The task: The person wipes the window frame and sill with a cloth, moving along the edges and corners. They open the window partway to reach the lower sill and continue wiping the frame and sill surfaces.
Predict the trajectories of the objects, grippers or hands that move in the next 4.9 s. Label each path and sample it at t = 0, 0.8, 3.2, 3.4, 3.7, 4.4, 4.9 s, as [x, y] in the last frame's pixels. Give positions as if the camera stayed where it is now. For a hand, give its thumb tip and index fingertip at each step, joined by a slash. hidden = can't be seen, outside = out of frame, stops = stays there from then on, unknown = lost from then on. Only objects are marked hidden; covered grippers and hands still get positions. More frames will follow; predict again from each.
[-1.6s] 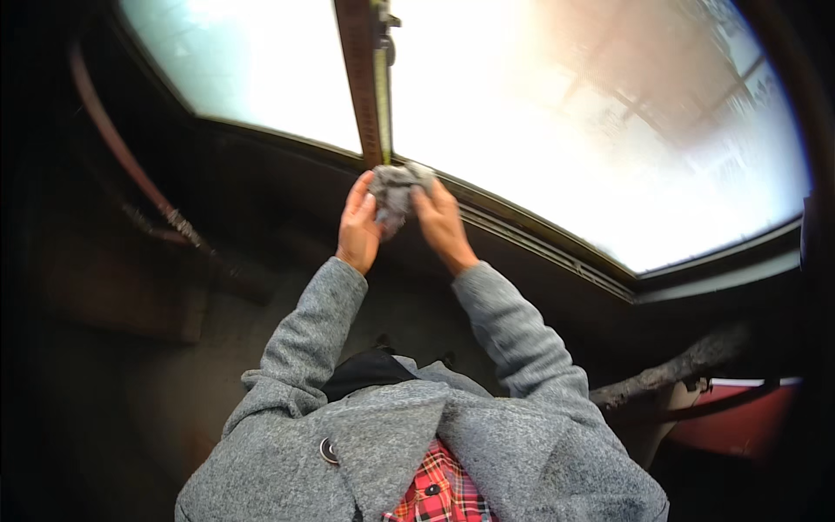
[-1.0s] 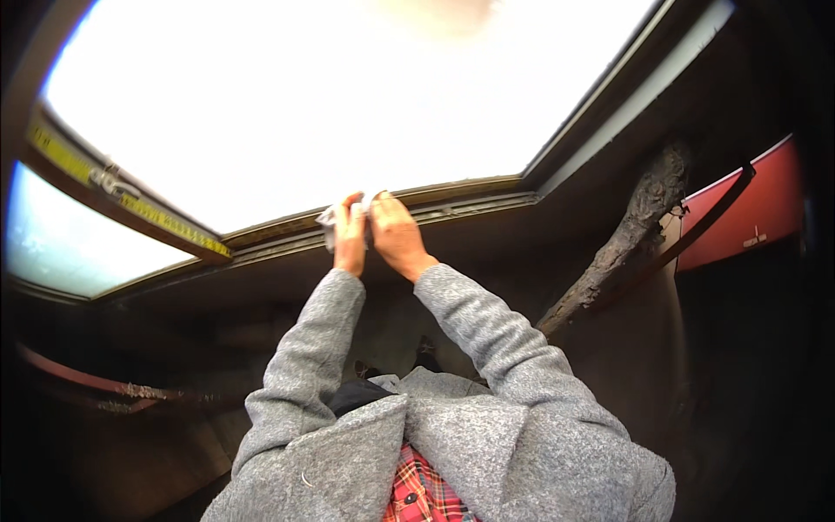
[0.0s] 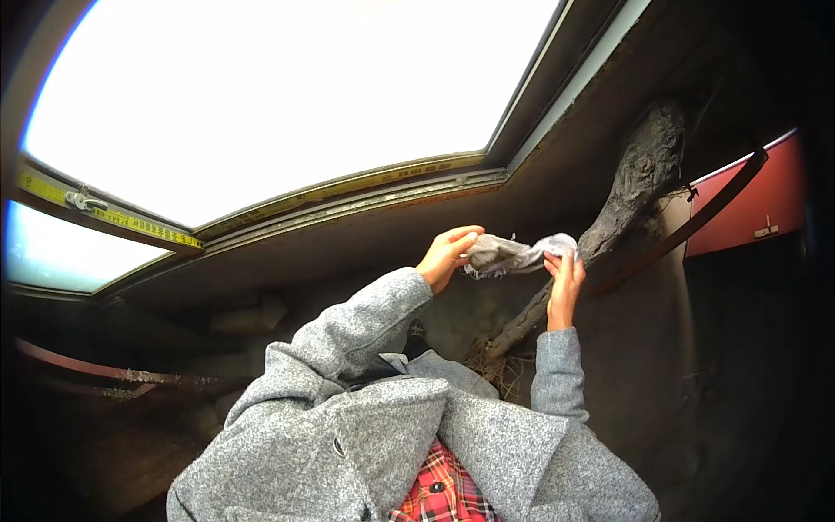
grey cleaning cloth: [519, 256] [464, 191] [491, 267] [492, 260] [494, 267] [450, 234] [429, 208]
left hand: [474, 233]/[483, 229] [454, 179]/[456, 178] [418, 267]/[424, 266] [417, 264]/[419, 263] [394, 260]/[399, 259] [372, 244]/[386, 241] [371, 211]/[375, 211]
right hand: [569, 249]/[559, 242] [489, 177]/[495, 175] [560, 230]/[550, 242] [556, 233]/[551, 244] [583, 224]/[574, 235] [549, 217]/[533, 216] [476, 185]/[478, 177]

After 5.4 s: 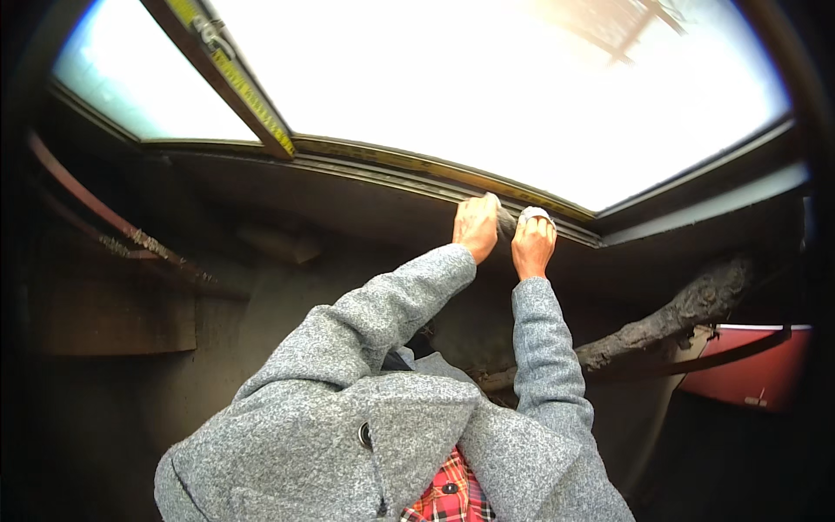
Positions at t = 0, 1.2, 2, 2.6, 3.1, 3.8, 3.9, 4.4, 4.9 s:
grey cleaning cloth: [508, 221] [314, 164] [250, 253] [262, 242] [328, 239] [521, 249] [518, 249] [464, 234] [344, 201]
left hand: [489, 212]/[493, 207] [302, 168]/[303, 171] [207, 282]/[210, 280] [216, 262]/[218, 259] [259, 237]/[265, 238] [475, 226]/[477, 231] [477, 229]/[479, 234] [429, 213]/[431, 217] [317, 188]/[323, 187]
right hand: [521, 217]/[528, 212] [315, 167]/[326, 173] [283, 202]/[278, 215] [301, 211]/[298, 219] [396, 216]/[382, 216] [575, 240]/[579, 238] [572, 240]/[576, 239] [512, 221]/[520, 213] [369, 185]/[378, 177]

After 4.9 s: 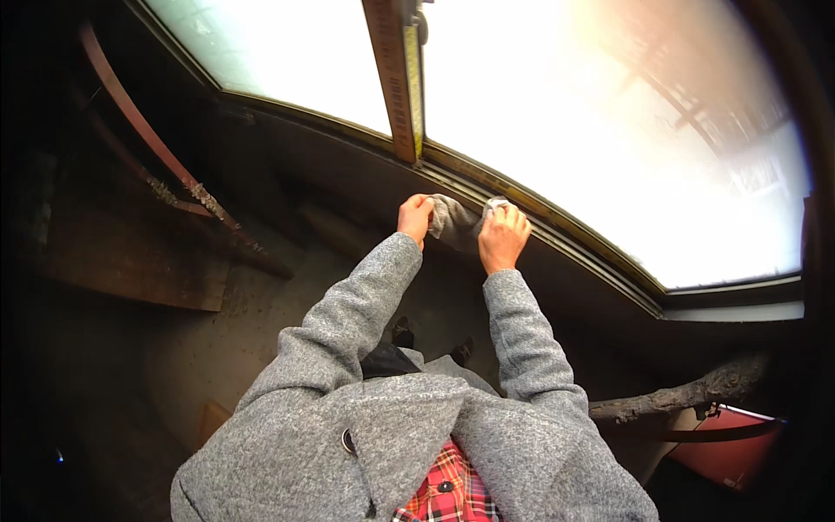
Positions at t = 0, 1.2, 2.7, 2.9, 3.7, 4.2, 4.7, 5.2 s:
grey cleaning cloth: [458, 221] [382, 211] [340, 268] [308, 254] [423, 293] [422, 245] [416, 174] [425, 172]
left hand: [431, 199]/[437, 199] [345, 214]/[350, 211] [302, 259]/[298, 258] [284, 220]/[285, 220] [419, 268]/[425, 262] [360, 225]/[366, 214] [405, 175]/[405, 173] [417, 181]/[419, 175]
right hand: [489, 213]/[498, 207] [387, 211]/[394, 214] [450, 251]/[445, 262] [462, 261]/[455, 269] [440, 274]/[442, 255] [490, 234]/[489, 233] [430, 170]/[431, 163] [433, 174]/[436, 171]

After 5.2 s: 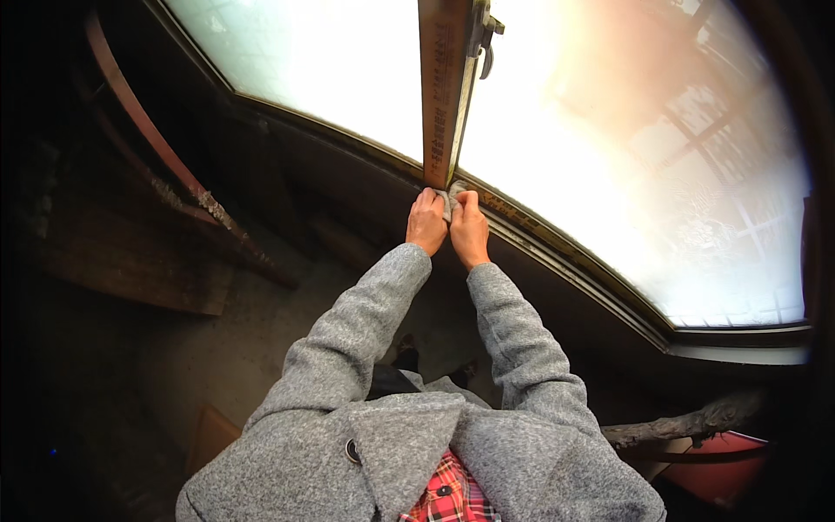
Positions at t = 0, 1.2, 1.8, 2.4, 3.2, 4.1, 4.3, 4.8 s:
grey cleaning cloth: [449, 201] [477, 218] [466, 208] [407, 265] [460, 228] [414, 266] [435, 272] [464, 221]
left hand: [441, 209]/[442, 203] [461, 228]/[467, 220] [454, 211]/[455, 203] [358, 256]/[361, 258] [433, 212]/[436, 199] [368, 237]/[377, 242] [390, 228]/[400, 235] [430, 208]/[435, 197]
right hand: [458, 204]/[461, 200] [485, 226]/[488, 220] [475, 213]/[478, 209] [462, 252]/[462, 252] [486, 222]/[490, 218] [469, 264]/[468, 263] [489, 271]/[488, 269] [489, 235]/[492, 231]

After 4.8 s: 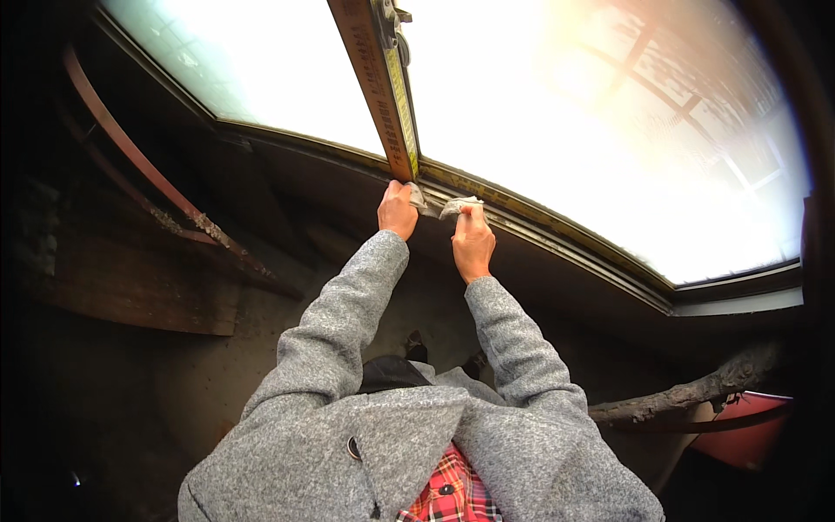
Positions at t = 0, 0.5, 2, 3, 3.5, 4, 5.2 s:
grey cleaning cloth: [438, 206] [455, 210] [498, 247] [568, 273] [553, 268] [523, 243] [522, 280]
left hand: [406, 200]/[410, 189] [443, 216]/[452, 206] [450, 217]/[449, 209] [529, 252]/[534, 247] [526, 254]/[535, 246] [510, 242]/[519, 236] [506, 257]/[516, 259]
right hand: [463, 216]/[465, 211] [471, 214]/[470, 211] [536, 278]/[537, 276] [600, 289]/[603, 287] [584, 264]/[586, 259] [529, 248]/[531, 240] [543, 319]/[543, 310]

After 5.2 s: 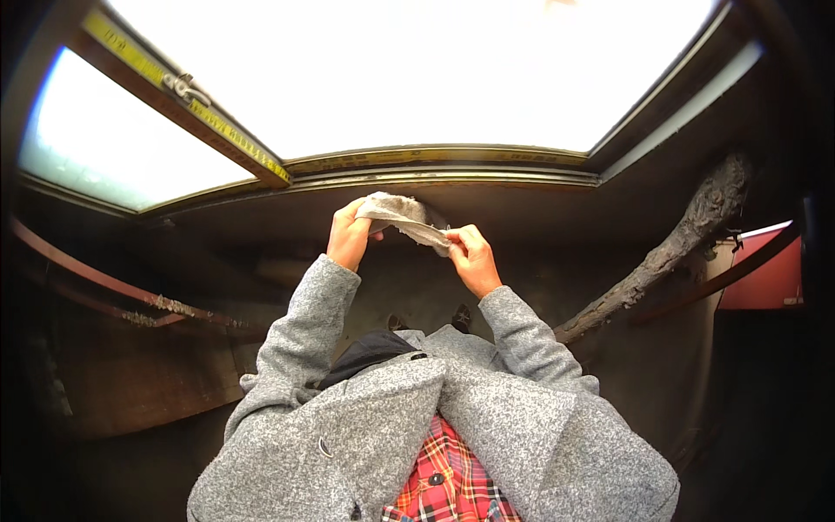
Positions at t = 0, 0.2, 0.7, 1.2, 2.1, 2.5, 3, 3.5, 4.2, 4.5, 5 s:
grey cleaning cloth: [406, 219] [423, 221] [485, 242] [544, 219] [524, 191] [501, 186] [413, 228] [387, 235] [348, 202] [382, 207] [486, 209]
left hand: [373, 206]/[385, 204] [396, 197]/[410, 194] [430, 216]/[441, 216] [498, 197]/[504, 210] [484, 195]/[486, 187] [491, 191]/[493, 185] [382, 227]/[393, 222] [327, 234]/[339, 236] [303, 188]/[301, 188] [340, 191]/[338, 189] [459, 187]/[460, 185]
right hand: [452, 246]/[447, 238] [460, 251]/[465, 245] [540, 248]/[541, 243] [592, 226]/[595, 221] [562, 191]/[564, 180] [507, 188]/[509, 177] [451, 213]/[445, 207] [435, 235]/[433, 227] [387, 241]/[388, 210] [410, 233]/[413, 203] [510, 226]/[513, 209]

